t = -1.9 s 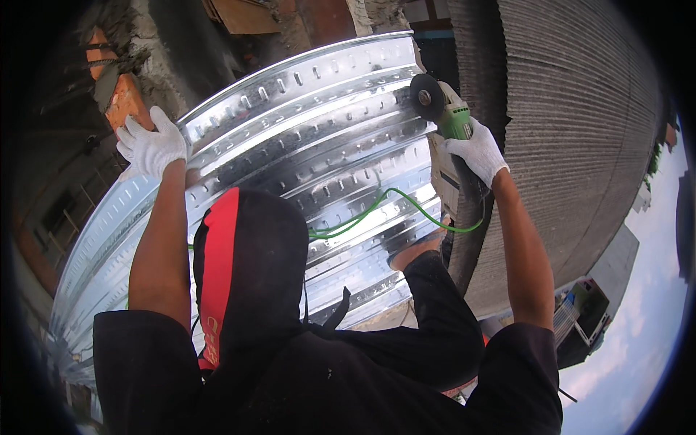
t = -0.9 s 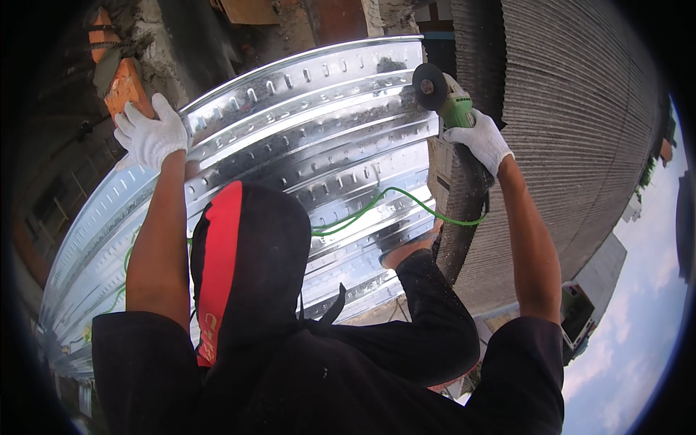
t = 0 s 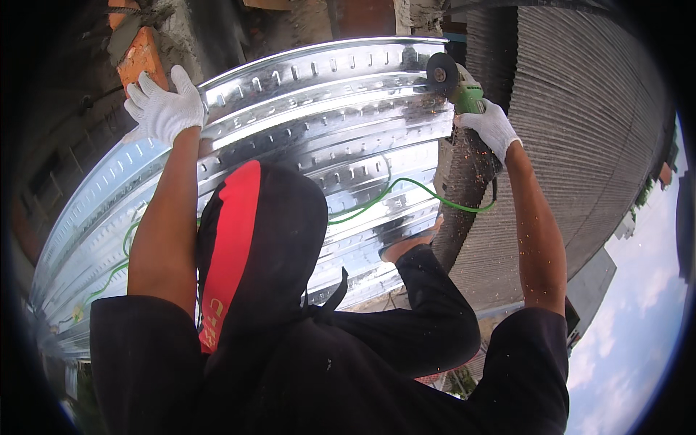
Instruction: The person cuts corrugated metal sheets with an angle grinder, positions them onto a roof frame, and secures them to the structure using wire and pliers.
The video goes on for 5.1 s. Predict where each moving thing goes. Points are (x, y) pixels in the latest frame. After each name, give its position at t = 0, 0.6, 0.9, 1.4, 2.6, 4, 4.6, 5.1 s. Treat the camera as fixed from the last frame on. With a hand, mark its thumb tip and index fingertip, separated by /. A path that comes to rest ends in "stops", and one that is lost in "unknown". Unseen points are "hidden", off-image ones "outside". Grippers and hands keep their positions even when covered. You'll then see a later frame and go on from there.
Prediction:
green angle grinder: (469, 99) (466, 98) (464, 94) (465, 90) (462, 88) (461, 83) (463, 78) (462, 76)
right hand: (459, 120)/(463, 111) (458, 121)/(465, 111) (457, 118)/(463, 110) (457, 112)/(460, 103) (455, 111)/(461, 102) (451, 104)/(456, 96) (452, 96)/(458, 87) (448, 94)/(458, 86)

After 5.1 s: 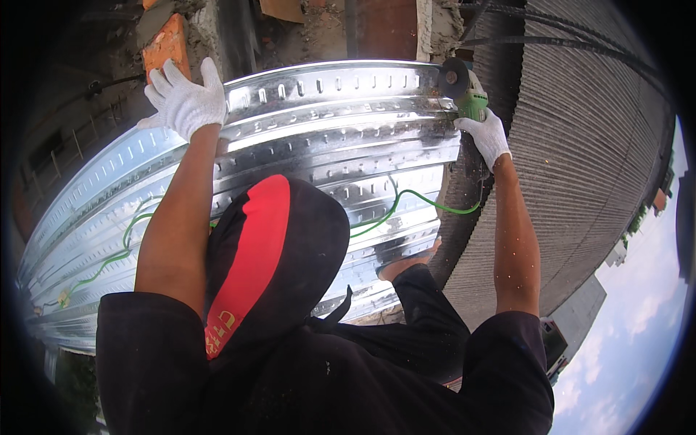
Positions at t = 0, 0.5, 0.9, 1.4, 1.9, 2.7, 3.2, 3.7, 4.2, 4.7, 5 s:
green angle grinder: (472, 104) (472, 104) (473, 101) (494, 126) (448, 168) (428, 152) (426, 149) (428, 149) (432, 150) stops
long shiny corrugated metal sheet: (312, 169) (311, 169) (310, 169) (302, 165) (493, 365) stops
left hand: (206, 62)/(164, 60) (206, 62)/(165, 59) (207, 62)/(165, 60) (203, 60)/(163, 60) (206, 60)/(163, 62) (383, 192)/(393, 154) (385, 187)/(394, 153) (390, 188)/(399, 151) (390, 185)/(398, 153) (390, 183)/(400, 154) (396, 180)/(404, 151)
right hand: (458, 121)/(467, 114) (460, 122)/(466, 114) (460, 118)/(465, 110) (480, 133)/(480, 134) (446, 161)/(437, 158) (421, 137)/(403, 145) (421, 132)/(401, 142) (425, 133)/(403, 140) (428, 133)/(407, 141) (426, 130)/(405, 138) (430, 127)/(409, 135)

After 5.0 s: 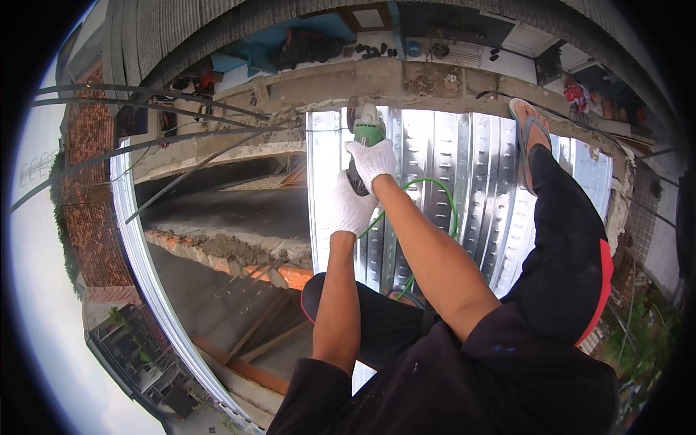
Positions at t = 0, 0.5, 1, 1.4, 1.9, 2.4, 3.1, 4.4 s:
green angle grinder: (368, 137) (369, 136) (409, 136) (394, 139) (383, 149) (407, 155) (440, 156) (436, 158)
small metal sheet offcut: hidden hidden (325, 121) (325, 121) (325, 121) (325, 121) (344, 120) hidden
left hand: (377, 192)/(358, 180) (378, 191)/(358, 180) (411, 181)/(394, 173) (396, 177)/(386, 181) (414, 184)/(406, 160) (441, 205)/(407, 187) (322, 113)/(311, 110) (345, 240)/(332, 229)
right hand: (349, 147)/(374, 148) (352, 146)/(373, 149) (418, 101)/(418, 107) (408, 100)/(409, 107) (428, 93)/(407, 109) (411, 156)/(418, 150) (429, 168)/(439, 159) (422, 169)/(435, 162)

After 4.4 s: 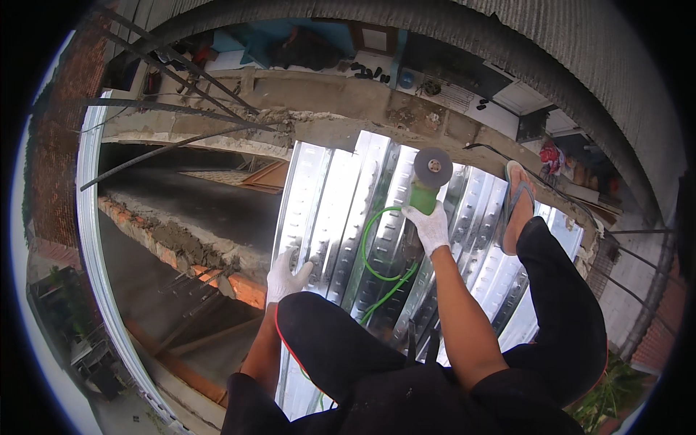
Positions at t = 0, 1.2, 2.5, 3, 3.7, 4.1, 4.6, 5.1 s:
green angle grinder: (423, 200) (417, 207) (480, 304) (460, 314) (457, 324) stops
left hand: (309, 264)/(296, 250) (320, 290)/(307, 281) (318, 298)/(306, 288) (319, 295)/(306, 283) (310, 328)/(287, 325) (310, 327)/(287, 324) (306, 327)/(292, 323) (306, 340)/(298, 331)
right hand: (405, 208)/(418, 202) (416, 208)/(440, 205) (466, 311)/(477, 313) (462, 278)/(466, 279) (111, 56)/(142, 31) (124, 48)/(156, 30) (139, 28)/(169, 10) (159, 22)/(180, 20)

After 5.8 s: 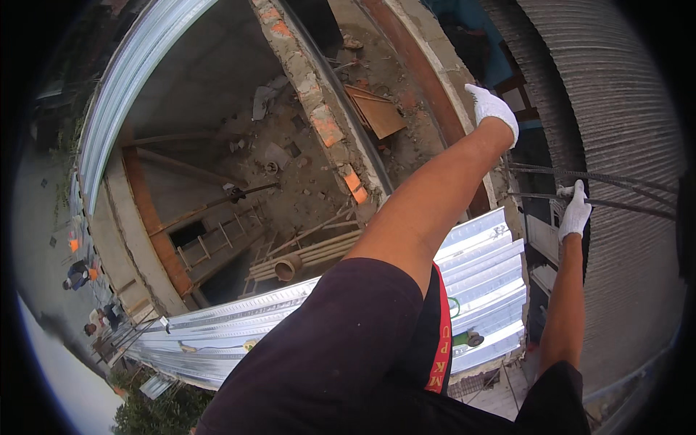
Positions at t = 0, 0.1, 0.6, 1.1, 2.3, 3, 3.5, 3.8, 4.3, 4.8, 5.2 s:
left hand: (502, 131)/(497, 121) (499, 143)/(496, 138) (491, 152)/(488, 152) (489, 150)/(485, 149) (490, 159)/(484, 165) unknown
right hand: (580, 181)/(565, 188) (575, 180)/(562, 186) (569, 188)/(554, 193) (567, 187)/(556, 198) (604, 216)/(591, 215) (594, 205)/(575, 199) (585, 212)/(569, 201) (587, 210)/(573, 204) (579, 201)/(565, 191) (596, 187)/(588, 184) (602, 187)/(600, 189)

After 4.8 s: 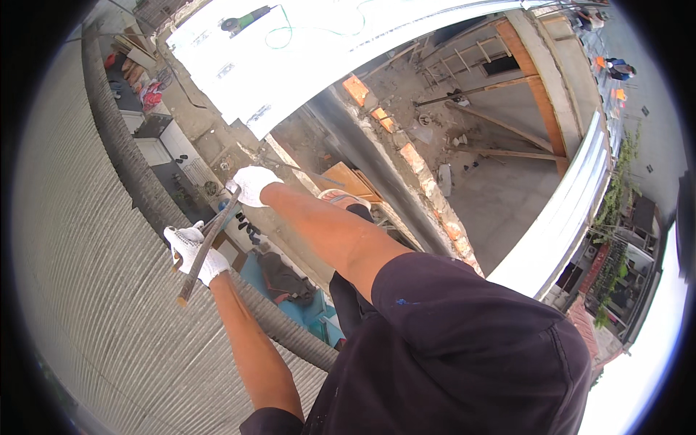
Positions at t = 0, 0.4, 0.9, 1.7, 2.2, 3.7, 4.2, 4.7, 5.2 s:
long shiny corrugated metal sheet: (343, 22) (343, 22) (343, 22) (326, 46) (323, 40) (321, 35) (326, 39) (326, 56) (328, 61)
left hand: (167, 230)/(186, 237) (153, 234)/(172, 240) (141, 247)/(164, 254) (107, 276)/(123, 288) (110, 272)/(130, 284) (294, 123)/(299, 128) (271, 109)/(279, 107) (280, 117)/(287, 113) (289, 127)/(297, 123)
right hand: (237, 190)/(240, 189) (240, 192)/(234, 191) (329, 114)/(325, 118) (314, 79)/(308, 82) (311, 83)/(303, 88) (313, 78)/(303, 87) (316, 83)/(309, 88) (322, 85)/(314, 93) (330, 92)/(322, 100)

